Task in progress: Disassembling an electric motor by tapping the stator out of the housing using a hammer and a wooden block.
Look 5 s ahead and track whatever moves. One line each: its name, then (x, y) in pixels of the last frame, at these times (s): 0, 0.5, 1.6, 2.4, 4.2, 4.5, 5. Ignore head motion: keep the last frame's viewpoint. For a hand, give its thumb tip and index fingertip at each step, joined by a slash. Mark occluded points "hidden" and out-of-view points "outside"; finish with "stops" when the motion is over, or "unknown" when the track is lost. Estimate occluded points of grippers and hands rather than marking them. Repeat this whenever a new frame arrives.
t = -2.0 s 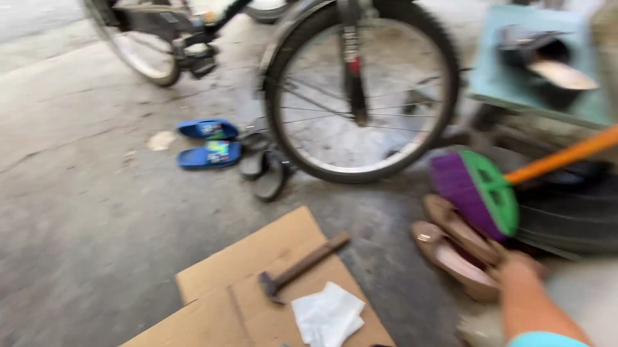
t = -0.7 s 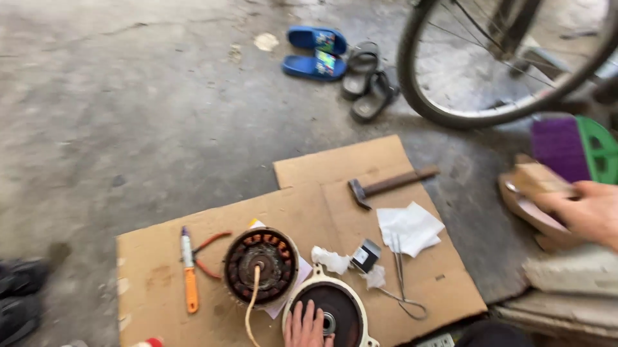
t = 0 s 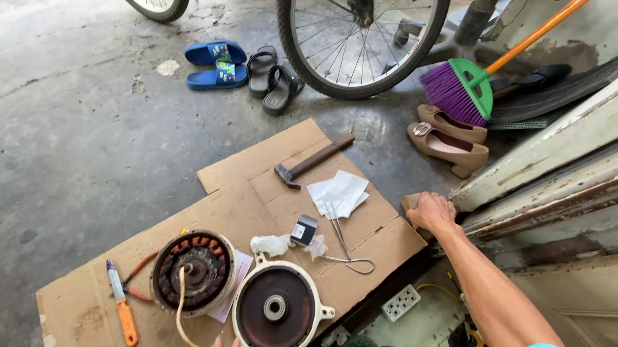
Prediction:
small wooden block: (415, 209) (400, 183) (336, 304) (269, 285) (234, 297) (248, 300) (253, 302)
claw hammer with wooden handle: (312, 160) (312, 160) (312, 160) (312, 160) hidden (411, 342) (386, 339)
right hand: (407, 209)/(422, 202) (392, 200)/(411, 186) (374, 309)/(356, 288) (315, 197)/(312, 179) unknown

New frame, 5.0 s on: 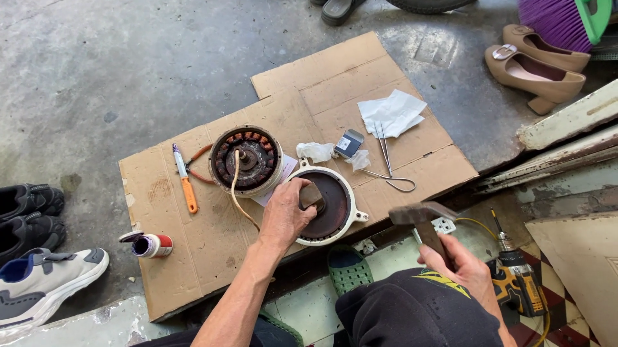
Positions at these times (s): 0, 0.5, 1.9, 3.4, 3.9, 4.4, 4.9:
small wooden block: (310, 197) (310, 195) (309, 196) (296, 201) (296, 199) (315, 185) (317, 188)
claw hammer with wooden handle: (435, 246) (366, 199) (371, 210) (366, 204) (354, 200) (350, 177) (365, 196)
left hand: (312, 209)/(309, 185) (316, 210)/(308, 189) (322, 208)/(313, 190) (308, 203)/(292, 195) (311, 202)/(293, 193) (326, 198)/(313, 181) (324, 205)/(315, 185)
right hand: (424, 258)/(424, 238) (359, 209)/(351, 172) (339, 209)/(326, 188) (338, 198)/(329, 174) (322, 196)/(308, 175) (330, 181)/(323, 155) (347, 195)/(344, 180)

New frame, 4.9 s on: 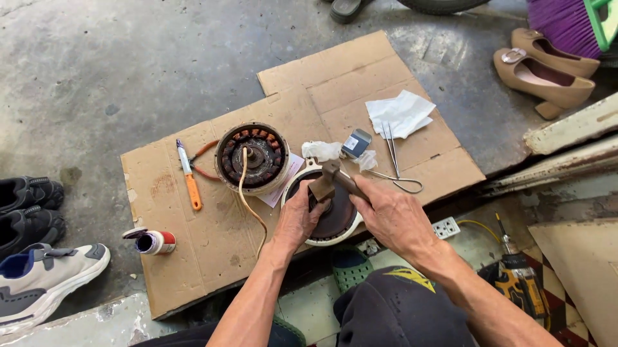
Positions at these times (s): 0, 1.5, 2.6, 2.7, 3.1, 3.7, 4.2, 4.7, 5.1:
small wooden block: (322, 190) (304, 211) (310, 196) (308, 196) (321, 190) (322, 204) (320, 217) (309, 220) (311, 216)
claw hammer with wooden handle: (372, 200) (373, 201) (351, 194) (357, 202) (360, 195) (375, 199) (385, 242) (379, 215) (378, 205)
left hand: (328, 207)/(319, 188) (315, 218)/(296, 207) (319, 204)/(302, 190) (319, 204)/(303, 190) (329, 205)/(317, 191) (327, 222)/(320, 198) (323, 230)/(314, 204) (320, 224)/(301, 212) (322, 224)/(299, 213)
right hand: (353, 199)/(350, 184) (328, 207)/(318, 192) (326, 197)/(316, 176) (330, 203)/(321, 184) (340, 193)/(338, 176) (355, 211)/(354, 190) (354, 237)/(345, 217) (338, 222)/(323, 205) (330, 217)/(314, 199)

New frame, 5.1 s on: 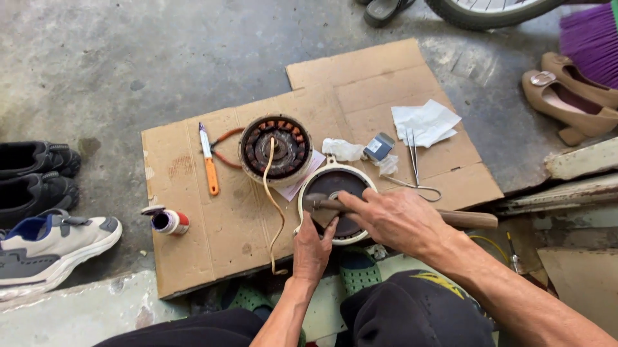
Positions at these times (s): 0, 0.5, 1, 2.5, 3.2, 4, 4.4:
small wooden block: (323, 216) (320, 208) (293, 204) (212, 233) stops
claw hammer with wooden handle: (396, 212) (391, 210) (438, 201) (454, 212) stops
round white motor cover with bearing: (338, 203) (338, 203) (338, 203) (316, 203) (320, 209) (338, 223) (343, 227)
left hand: (338, 225)/(315, 211) (334, 210)/(315, 197) (310, 212)/(290, 207) (296, 239)/(285, 241) (289, 242)/(280, 237) (297, 245)/(307, 243) (307, 238)/(317, 230)
right hand: (354, 219)/(338, 199) (346, 207)/(334, 188) (422, 208)/(428, 185) (315, 213)/(323, 192) (346, 205)/(351, 207) (359, 236)/(376, 221) (365, 238)/(388, 219)

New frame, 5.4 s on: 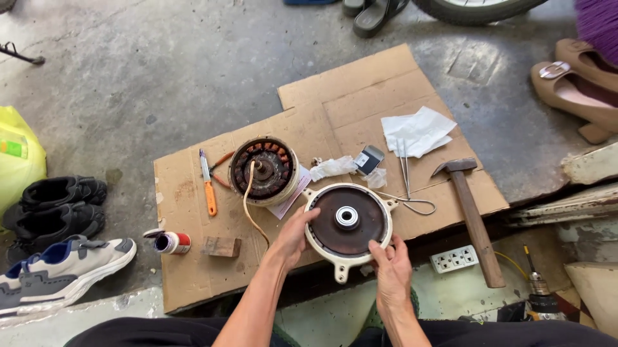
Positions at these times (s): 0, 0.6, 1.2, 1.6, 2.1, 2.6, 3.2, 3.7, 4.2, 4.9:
small wooden block: (222, 247) (226, 245) (239, 243) (332, 202) (341, 208) (347, 206) (344, 210) (341, 214) (270, 233) (220, 255)
claw hammer with wooden handle: (472, 219) (472, 219) (485, 190) (461, 244) (395, 226) (399, 226) (387, 235) (390, 236) (430, 242) (459, 207)
left hand: (318, 214)/(317, 205) (222, 237)/(217, 254) (249, 248)/(241, 239) (341, 221)/(327, 192) (343, 225)/(335, 197) (343, 228)/(336, 199) (344, 229)/(337, 201) (342, 228)/(332, 202) (276, 246)/(256, 236) (223, 253)/(209, 261)
right hand: (372, 247)/(387, 232) (494, 256)/(481, 239) (476, 203)/(494, 203) (441, 250)/(439, 246) (385, 239)/(383, 211) (389, 244)/(387, 212) (381, 245)/(376, 217) (378, 245)/(378, 217) (411, 259)/(421, 239) (438, 216)/(457, 201)

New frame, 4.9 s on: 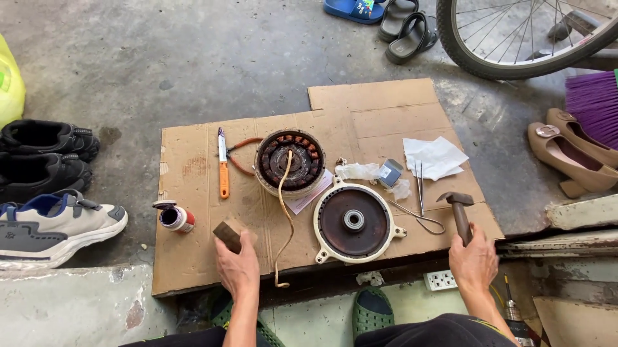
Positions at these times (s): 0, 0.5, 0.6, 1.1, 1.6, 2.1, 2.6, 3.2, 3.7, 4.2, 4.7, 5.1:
small wooden block: (229, 236) (228, 234) (228, 234) (228, 234) (228, 234) (228, 234) (222, 235) (364, 212) (364, 215) (372, 215) (355, 196) (356, 208)
claw hammer with wooden handle: (464, 231) (468, 243) (468, 243) (468, 243) (468, 243) (468, 243) (476, 233) (449, 285) (426, 242) (421, 239) (459, 231) (444, 242)
round white motor cover with bearing: (353, 222) (357, 215) (359, 213) (379, 196) (380, 195) (365, 218) stops
left hand: (243, 232)/(222, 238) (318, 242)/(319, 240) (326, 239)/(328, 239) (354, 200)/(359, 206) (356, 197)/(361, 205) (276, 246)/(269, 241) (240, 230)/(224, 242) (374, 228)/(366, 202) (371, 228)/(371, 204) (372, 229)/(375, 205) (369, 212)/(356, 188) (365, 220)/(361, 197)
right hand: (453, 235)/(469, 224) (392, 230)/(389, 236) (393, 229)/(389, 236) (412, 208)/(408, 219) (409, 206)/(404, 217) (422, 244)/(416, 250) (470, 234)/(477, 233) (436, 287)/(436, 277) (420, 247)/(423, 225) (413, 242)/(415, 218) (445, 237)/(456, 214) (433, 248)/(442, 222)

